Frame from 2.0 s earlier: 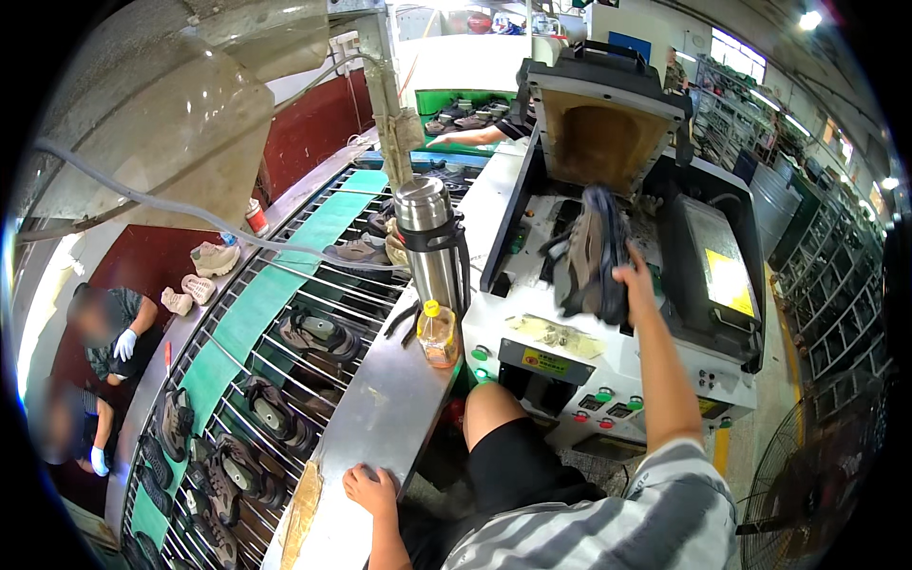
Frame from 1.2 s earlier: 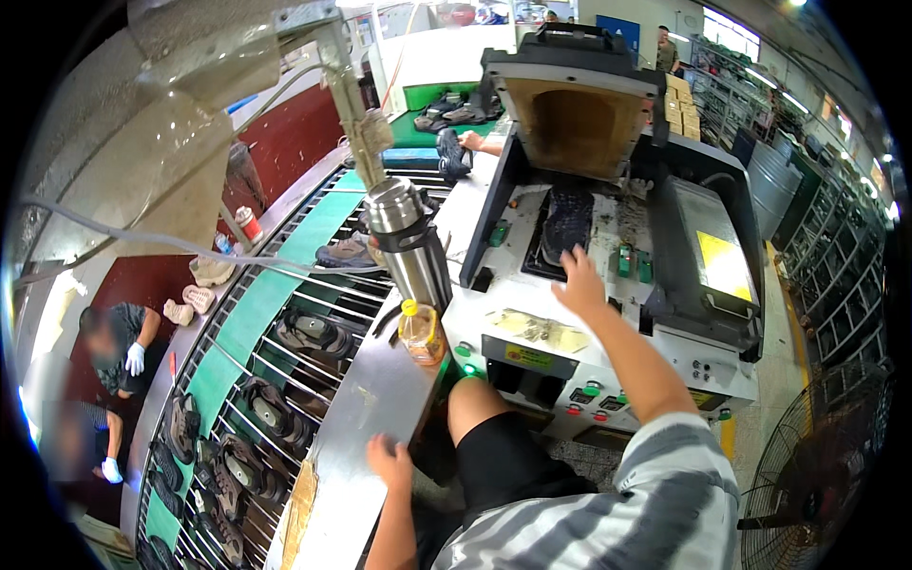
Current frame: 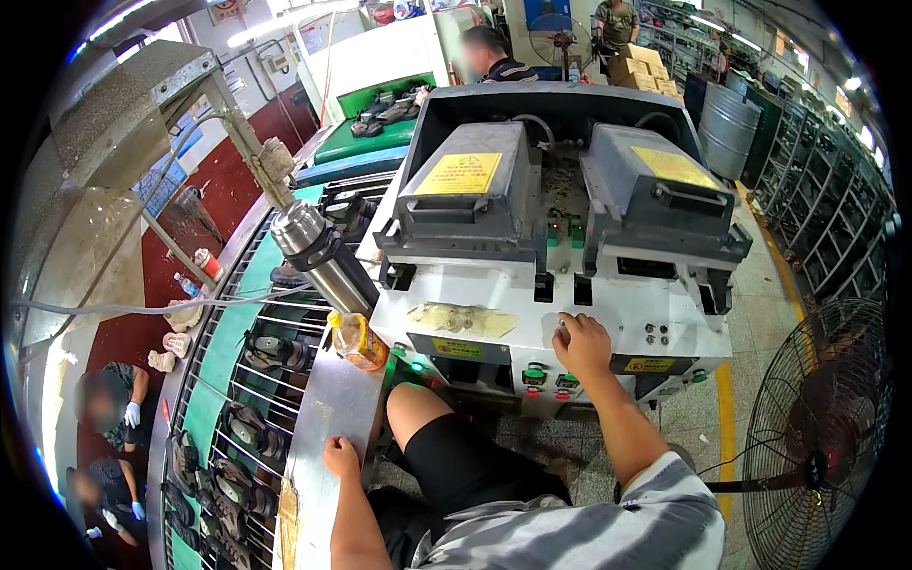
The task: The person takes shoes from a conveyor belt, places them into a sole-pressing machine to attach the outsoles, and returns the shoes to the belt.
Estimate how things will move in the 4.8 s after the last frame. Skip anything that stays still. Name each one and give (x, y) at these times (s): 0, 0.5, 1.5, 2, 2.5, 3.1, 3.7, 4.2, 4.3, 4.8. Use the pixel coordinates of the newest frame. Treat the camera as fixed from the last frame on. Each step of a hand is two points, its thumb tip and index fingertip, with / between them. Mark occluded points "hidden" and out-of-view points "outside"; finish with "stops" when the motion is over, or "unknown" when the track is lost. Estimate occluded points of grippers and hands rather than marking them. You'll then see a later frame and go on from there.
brown and black hiking shoe: hidden (642, 221) (637, 204) (670, 211) (547, 289) (297, 569) (294, 561) stops
brown and black hiking shoe: hidden hidden hidden outside outside outside outside outside outside (323, 537)
left hand: (340, 439)/(341, 440) (340, 442)/(341, 443) (344, 444)/(345, 445) (355, 438)/(357, 435) (406, 467)/(393, 447) outside outside outside outside (326, 561)/(342, 536)
right hand: (560, 333)/(562, 317) (560, 333)/(563, 317) (624, 193)/(651, 165) (644, 232)/(682, 216) (559, 337)/(542, 317) (333, 549)/(330, 545) (328, 529)/(329, 523) (324, 533)/(325, 527) (321, 537)/(322, 532) (355, 527)/(310, 540)

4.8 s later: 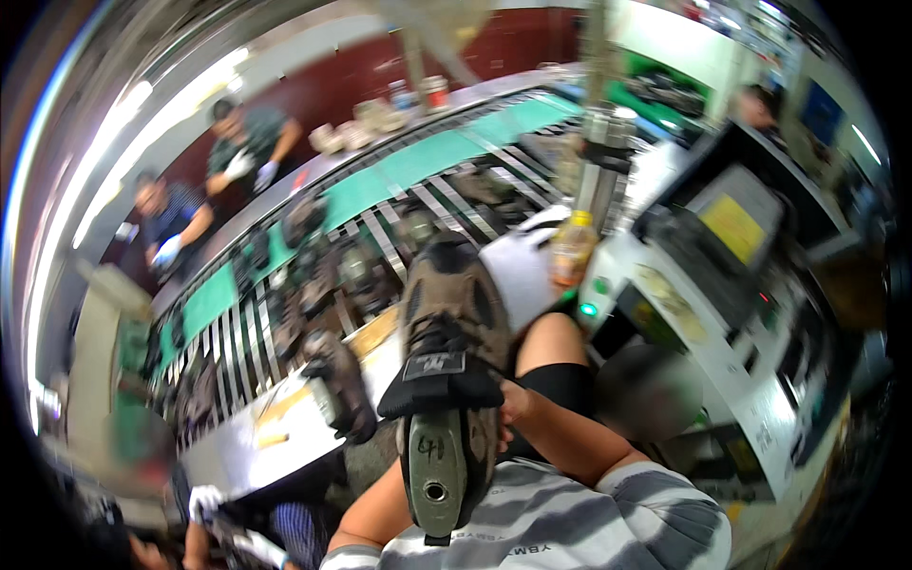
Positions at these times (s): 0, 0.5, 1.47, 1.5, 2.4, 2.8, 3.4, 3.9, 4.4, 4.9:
brown and black hiking shoe: hidden hidden (722, 230) (722, 230) (721, 249) (745, 238) (492, 310) (310, 410) (329, 376) (329, 376)
brown and black hiking shoe: (339, 386) (339, 386) (339, 386) (339, 386) (339, 386) (361, 359) stops
brown and black hiking shoe: (450, 385) (793, 380) (812, 338) stops
left hand: (427, 409)/(462, 395) (575, 415)/(558, 427) (661, 426)/(659, 426) (669, 428)/(672, 427) (336, 418)/(288, 404) (367, 375)/(343, 352) (421, 409)/(398, 366) (318, 436)/(299, 433) (286, 391)/(267, 374) (312, 231)/(286, 232)
right hand: (514, 396)/(448, 380) (797, 398)/(814, 381) (758, 475)/(752, 480) (748, 489)/(742, 493) (721, 217)/(747, 214) (736, 240)/(768, 244) (521, 355)/(503, 315) (393, 398)/(385, 392) (468, 322)/(468, 320) (483, 337)/(485, 334)

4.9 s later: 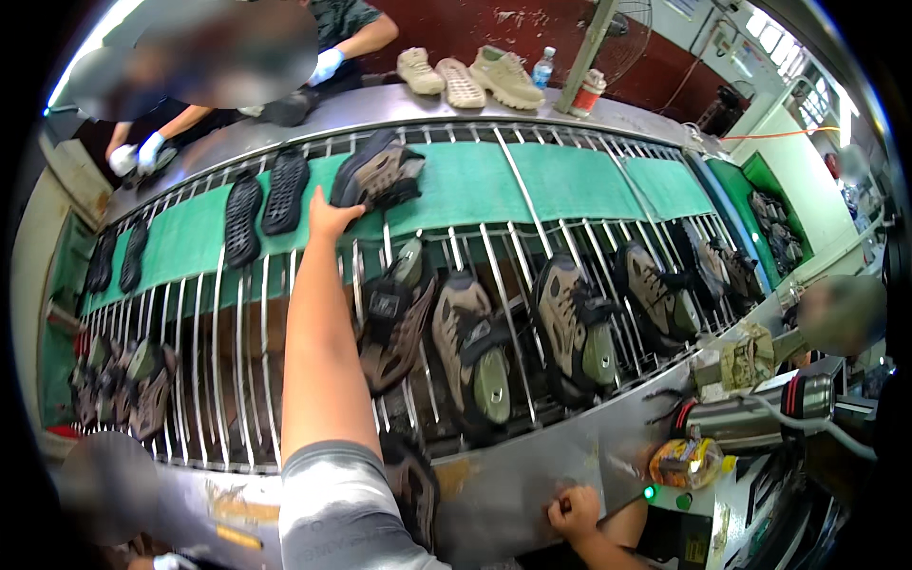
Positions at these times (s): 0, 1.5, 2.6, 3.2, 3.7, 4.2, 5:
brown and black hiking shoe: outside outside outside outside (759, 559) outside (530, 521)
brown and black hiking shoe: (376, 172) outside (771, 462) (761, 457) (761, 457) hidden hidden
left hand: (361, 210)/(320, 188) (636, 550)/(639, 536) (547, 487)/(544, 492) (678, 489)/(673, 476) (540, 546)/(548, 538) (556, 567)/(565, 557) (537, 539)/(513, 498)
right hand: (558, 502)/(563, 504) outside (789, 451)/(794, 459) (759, 549)/(772, 548) (764, 552)/(768, 558) outside (558, 511)/(552, 490)

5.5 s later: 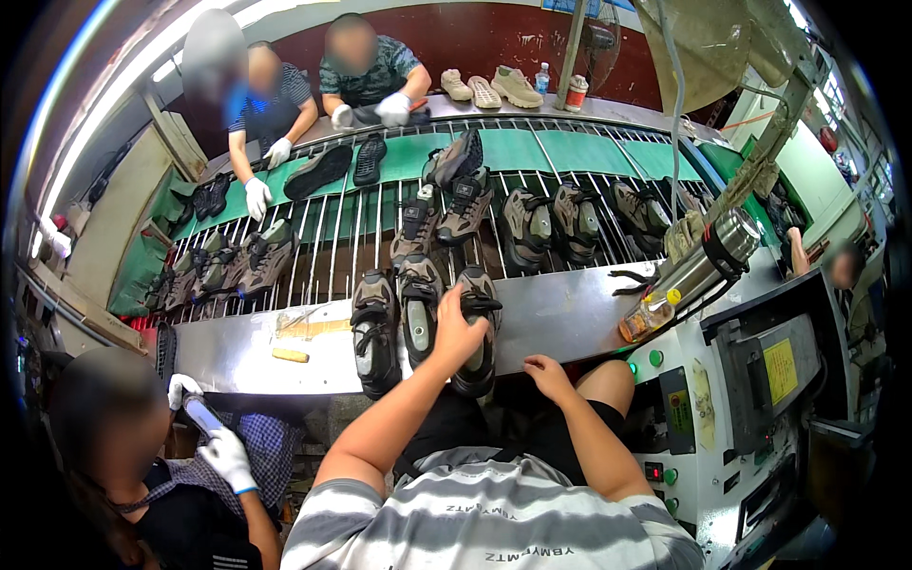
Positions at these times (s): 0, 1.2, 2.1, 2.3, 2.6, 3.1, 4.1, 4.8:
brown and black hiking shoe: (455, 160) (460, 153) (527, 165) (542, 191) (532, 210) (545, 209) (775, 514) (776, 497)
left hand: (480, 320)/(458, 285) (466, 165)/(468, 147) (496, 154)/(487, 131) (528, 195)/(511, 175) (532, 239)/(518, 202) (525, 225)/(529, 221) (602, 451)/(603, 454) (615, 492)/(615, 489)
right hand: (526, 366)/(525, 361) (543, 326)/(548, 326) (547, 320)/(552, 321) (556, 294)/(563, 288) (553, 278)/(559, 276) (577, 306)/(577, 298) (767, 532)/(788, 531) (741, 538)/(747, 539)

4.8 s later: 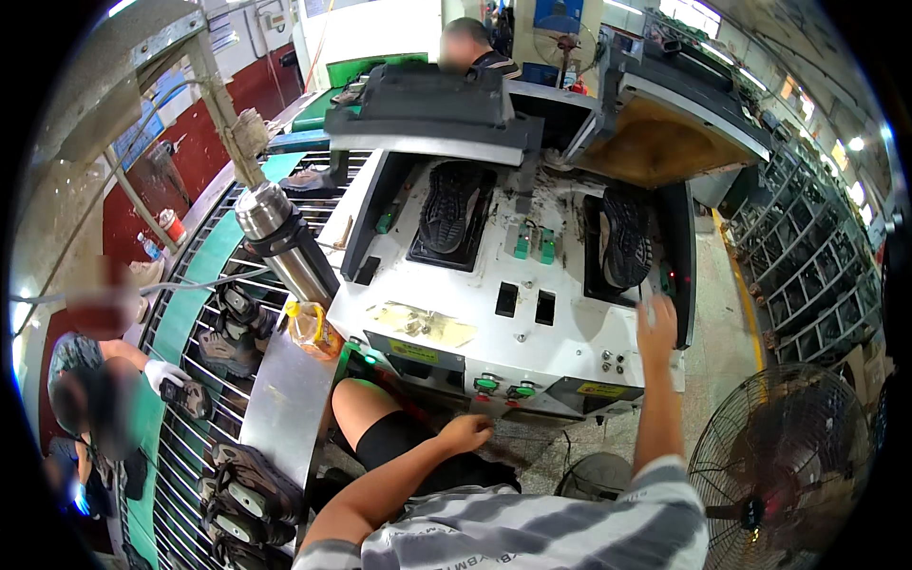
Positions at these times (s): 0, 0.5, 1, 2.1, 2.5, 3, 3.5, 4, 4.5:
brown and black hiking shoe: (235, 553) (235, 553) (235, 553) (235, 553) (235, 553) (206, 501) (195, 469) (199, 454) (199, 454)
brown and black hiking shoe: (242, 520) (242, 520) (239, 501) (199, 430) (205, 421) stops
brown and black hiking shoe: (256, 482) (256, 482) (256, 467) (218, 385) (220, 375) stops
brown and black hiking shoe: (449, 208) (449, 208) (449, 208) (449, 208) (449, 208) (449, 208) (476, 213) (491, 227) (271, 460)
left hand: (489, 432)/(491, 426) (480, 398)/(484, 393) (281, 519)/(250, 534) (222, 440)/(203, 452) (270, 554)/outside (238, 511)/(219, 521) (223, 485)/(203, 495) (296, 500)/(277, 497) (303, 535)/(275, 502)
right hand: (644, 307)/(652, 299) (588, 406)/(590, 413) (299, 502)/(272, 460) (239, 408)/(235, 377) (340, 384)/(334, 374) (469, 209)/(493, 185) (460, 192)/(494, 177) (476, 257)/(525, 236) (317, 450)/(305, 439)

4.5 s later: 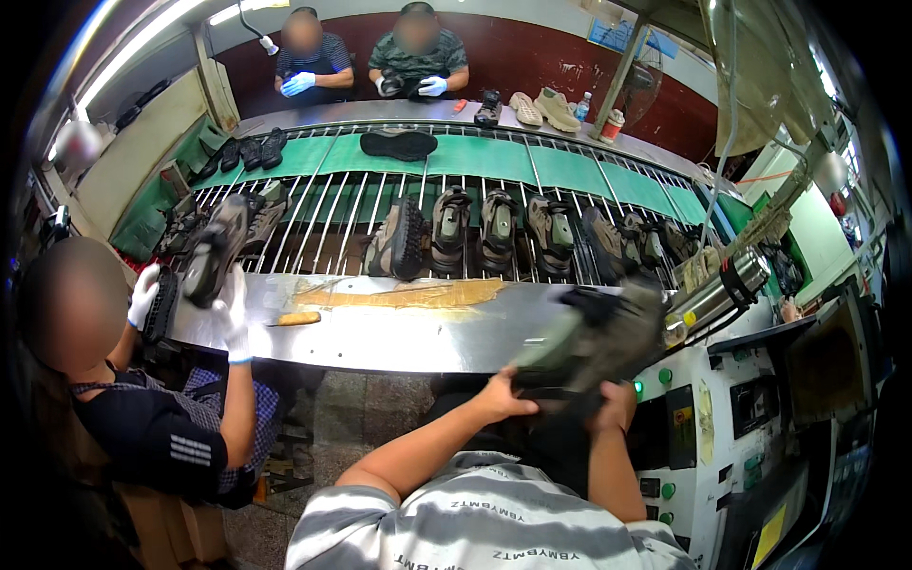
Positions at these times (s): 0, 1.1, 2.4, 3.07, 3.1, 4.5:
brown and black hiking shoe: (591, 349) (367, 309) (402, 229) stops
brown and black hiking shoe: (396, 239) (400, 236) (669, 396) (674, 445) (672, 445) (700, 458)
left hand: (534, 405)/(538, 359) (398, 365)/(353, 340) (631, 403)/(642, 384) (643, 423)/(645, 412) (642, 424)/(644, 413) (618, 379)/(618, 378)
right hand: (601, 384)/(592, 365) (409, 216)/(413, 221) (670, 428)/(655, 392) (674, 471)/(665, 433) (672, 471)/(661, 435) (693, 490)/(697, 459)

